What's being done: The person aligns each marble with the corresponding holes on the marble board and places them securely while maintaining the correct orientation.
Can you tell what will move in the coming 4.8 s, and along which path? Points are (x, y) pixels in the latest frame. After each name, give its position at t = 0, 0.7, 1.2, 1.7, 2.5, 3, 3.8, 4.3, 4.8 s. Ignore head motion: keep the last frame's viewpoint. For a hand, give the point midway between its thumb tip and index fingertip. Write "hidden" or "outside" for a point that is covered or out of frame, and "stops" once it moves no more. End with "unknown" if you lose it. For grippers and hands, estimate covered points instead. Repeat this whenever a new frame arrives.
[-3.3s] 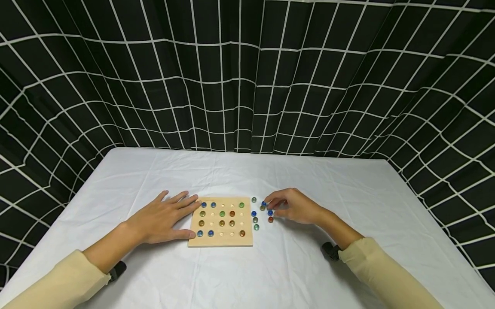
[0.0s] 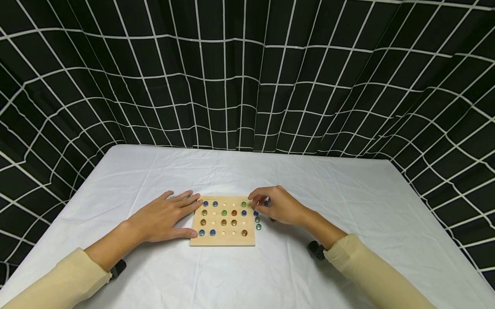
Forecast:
amber glass marble: (273, 219) (273, 219) (273, 219) (273, 219) (267, 218) (256, 216) (244, 222) stops
right hand: (256, 207) (279, 214) (277, 219) (275, 218) (270, 217) (259, 215) (246, 221) (254, 212) (267, 201)

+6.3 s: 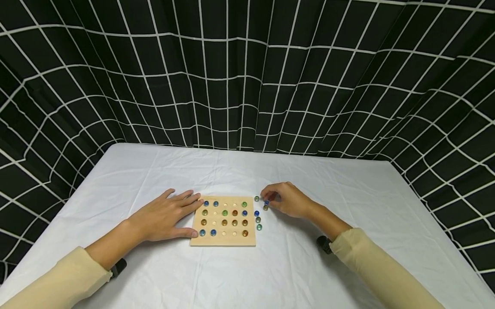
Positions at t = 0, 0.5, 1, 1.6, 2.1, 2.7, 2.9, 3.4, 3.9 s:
blue glass marble: (267, 203) (262, 204) (249, 217) (236, 230) stops
right hand: (269, 201) (265, 204) (252, 216) (239, 230) (237, 231) (258, 208) (264, 206) (269, 205) (268, 207)

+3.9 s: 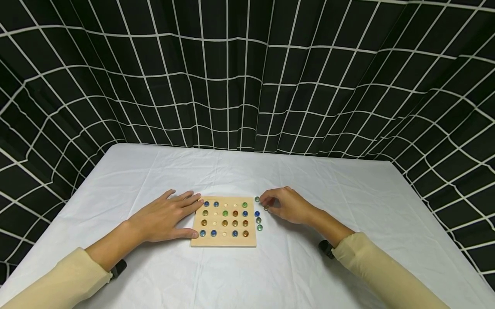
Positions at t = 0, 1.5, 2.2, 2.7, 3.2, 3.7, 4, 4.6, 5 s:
olive glass marble: (266, 207) (232, 228) (225, 233) stops
right hand: (268, 208) (234, 228) (226, 232) (231, 224) (253, 194) (260, 195) stops

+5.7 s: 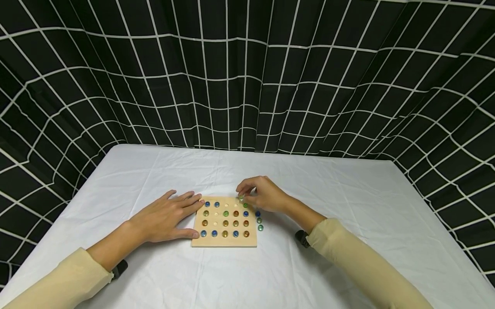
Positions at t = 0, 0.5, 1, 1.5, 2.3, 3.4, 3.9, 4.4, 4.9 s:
blue glass marble: (258, 214) (258, 214) (258, 214) (258, 214) (258, 214) (257, 214) (258, 209) (249, 200) (236, 199)
right hand: (244, 197) (238, 204) (242, 199) (254, 200) (262, 210) (260, 213) (261, 207) (252, 198) (238, 197)

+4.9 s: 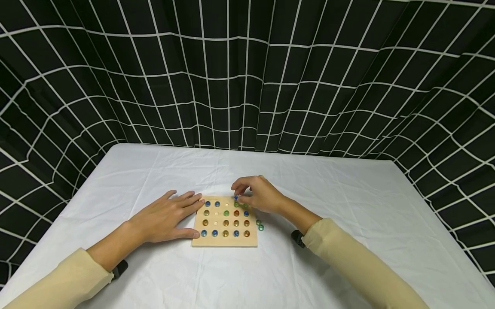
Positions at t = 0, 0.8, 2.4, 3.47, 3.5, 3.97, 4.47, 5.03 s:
blue glass marble: (237, 198) (226, 204) (227, 204) (227, 204) (227, 204) (227, 204) hidden hidden
clear greenish glass marble: (259, 222) (259, 222) (259, 222) (258, 220) (257, 218) (245, 216) (227, 217) (216, 222)
right hand: (239, 197) (228, 204) (261, 217) (260, 217) (259, 217) (246, 214) (229, 216) (218, 220)

